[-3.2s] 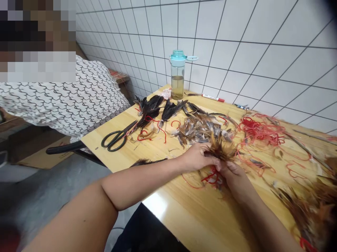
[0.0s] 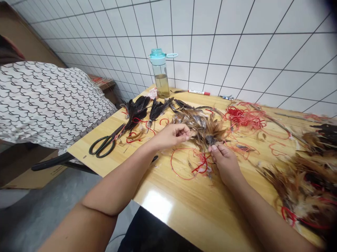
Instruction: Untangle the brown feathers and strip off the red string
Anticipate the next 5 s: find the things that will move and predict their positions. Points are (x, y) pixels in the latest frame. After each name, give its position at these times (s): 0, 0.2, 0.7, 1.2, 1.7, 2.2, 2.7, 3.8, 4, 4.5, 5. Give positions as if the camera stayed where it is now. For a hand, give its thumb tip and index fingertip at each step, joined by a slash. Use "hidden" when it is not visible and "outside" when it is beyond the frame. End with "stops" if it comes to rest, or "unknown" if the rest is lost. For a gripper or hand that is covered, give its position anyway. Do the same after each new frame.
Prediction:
bunch of brown feathers: (214, 132) (211, 133) (209, 137) (216, 133) (215, 131) (210, 135) (208, 138) (210, 138) (208, 137) stops
small dark feather: hidden hidden hidden (193, 130) (195, 125) (198, 134) (199, 139) (208, 144) (206, 143) (204, 142) (203, 140)
left hand: (191, 138)/(189, 138) (198, 144)/(194, 141) (205, 151)/(198, 150) (187, 132)/(192, 130) (189, 129)/(189, 131) (205, 143)/(202, 141) (201, 144)/(202, 143) (209, 153)/(202, 151) (208, 152)/(203, 150) (209, 151)/(207, 147) (210, 153)/(204, 150)
right hand: (210, 145)/(209, 152) (209, 146)/(207, 153) (204, 151)/(204, 158) (210, 145)/(211, 154) (211, 145)/(212, 153) (207, 149)/(204, 156) (203, 151)/(199, 155) (206, 154)/(206, 161) (205, 153)/(202, 156) (203, 153)/(202, 156) (204, 152)/(203, 159)

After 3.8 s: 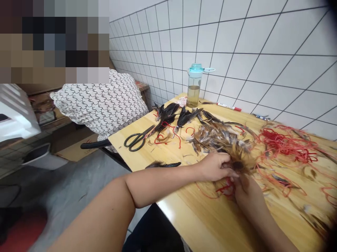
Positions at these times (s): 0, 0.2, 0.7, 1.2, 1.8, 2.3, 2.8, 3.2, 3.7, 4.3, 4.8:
bunch of brown feathers: (241, 160) (239, 158) (240, 158) (239, 157) (242, 157) (245, 158) (253, 161) (247, 158) (246, 158) (247, 160) (247, 166)
short piece of red string: (176, 137) (176, 137) (176, 137) (176, 137) (176, 137) (178, 136) (178, 136) (174, 121) (173, 118) (170, 122) (220, 167)
left hand: (239, 177)/(231, 172) (238, 175)/(232, 172) (240, 174)/(237, 169) (242, 178)/(233, 171) (176, 133)/(181, 133) (174, 128)/(176, 128) (181, 134)/(180, 128) (176, 120)/(174, 120) (178, 113)/(173, 114) (176, 116)/(173, 116) (212, 159)/(214, 163)
right hand: (233, 177)/(232, 184) (232, 176)/(228, 178) (231, 175)/(228, 177) (234, 174)/(230, 181) (239, 170)/(238, 177) (242, 170)/(239, 173) (249, 171)/(247, 177) (242, 170)/(238, 168) (241, 170)/(237, 167) (240, 173)/(237, 168) (232, 188)/(236, 189)

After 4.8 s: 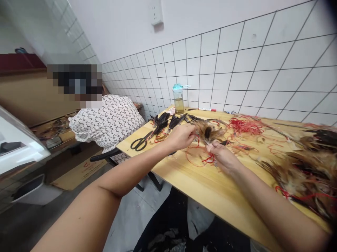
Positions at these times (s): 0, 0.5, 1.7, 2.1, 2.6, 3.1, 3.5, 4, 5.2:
small dark feather: (207, 132) (208, 133) (208, 134) (211, 132) (214, 129) (217, 128) (216, 131) stops
short piece of red string: (198, 139) (204, 145) (211, 149) (214, 148) (210, 145) (209, 143) (211, 146) stops
left hand: (192, 135)/(194, 137) (202, 142)/(200, 143) (209, 148)/(208, 149) (211, 145)/(212, 147) (209, 141)/(208, 144) (210, 140)/(207, 141) (209, 144)/(210, 146) (211, 145)/(211, 146) (214, 145)/(213, 147)
right hand: (205, 146)/(209, 148) (208, 142)/(210, 147) (213, 141)/(213, 147) (215, 146)/(213, 148) (211, 145)/(214, 146) (210, 147)/(212, 143) (211, 149)/(215, 146) stops

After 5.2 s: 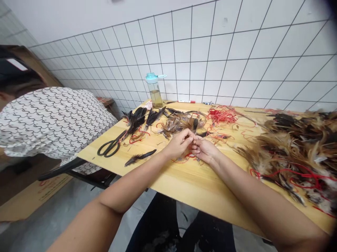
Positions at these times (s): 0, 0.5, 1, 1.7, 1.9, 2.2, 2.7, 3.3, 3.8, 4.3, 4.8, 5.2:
left hand: (194, 138)/(193, 140) (189, 138)/(187, 139) (189, 137)/(187, 139) (186, 141)/(192, 141) (186, 140)/(191, 141) (188, 140)/(191, 141) (189, 136)/(187, 136) (190, 140)/(190, 139) (186, 137)/(192, 136) (186, 139)/(188, 136) (186, 140)/(192, 141) (188, 142)/(191, 141)
right hand: (191, 143)/(195, 139) (186, 144)/(189, 144) (186, 143)/(189, 144) (187, 145)/(189, 143) (187, 144)/(194, 146) (187, 141)/(187, 144) (188, 139)/(193, 148) (187, 142)/(189, 144) (186, 141)/(192, 146) (193, 135)/(196, 137) (190, 141)/(189, 140) (192, 141)/(192, 141)

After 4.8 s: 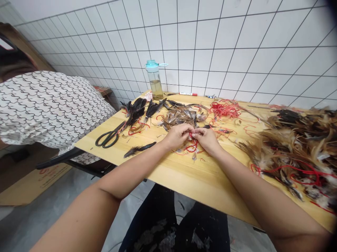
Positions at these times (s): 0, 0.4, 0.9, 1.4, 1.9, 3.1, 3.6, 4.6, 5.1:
bunch of brown feathers: (191, 121) (193, 122) (192, 125) (193, 124) (192, 124) (191, 125) (195, 127) (229, 106) outside
small dark feather: hidden hidden hidden hidden hidden hidden hidden (235, 107) outside
short piece of red string: (192, 134) (195, 136) (192, 137) (194, 136) (193, 135) (195, 136) (193, 134) (224, 122) hidden
left hand: (188, 134)/(194, 134) (190, 135)/(193, 135) (188, 137)/(188, 136) (190, 135)/(186, 133) (192, 131)/(187, 131) (193, 140)/(193, 138) (193, 133)/(190, 132) (188, 130)/(189, 127) (184, 131)/(185, 132)
right hand: (192, 135)/(190, 133) (194, 134)/(193, 135) (198, 136)/(197, 137) (200, 139)/(200, 140) (194, 139)/(193, 138) (197, 135)/(196, 139) (198, 130)/(199, 133) (221, 114)/(228, 118) (329, 166)/outside

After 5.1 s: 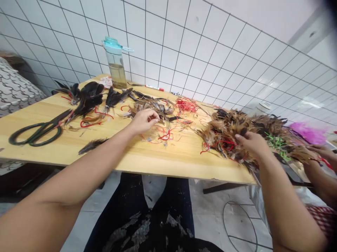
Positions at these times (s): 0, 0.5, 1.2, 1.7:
left hand: (156, 120)/(157, 121) (148, 113)/(149, 112) (163, 137)/(162, 137) (159, 99)/(160, 101)

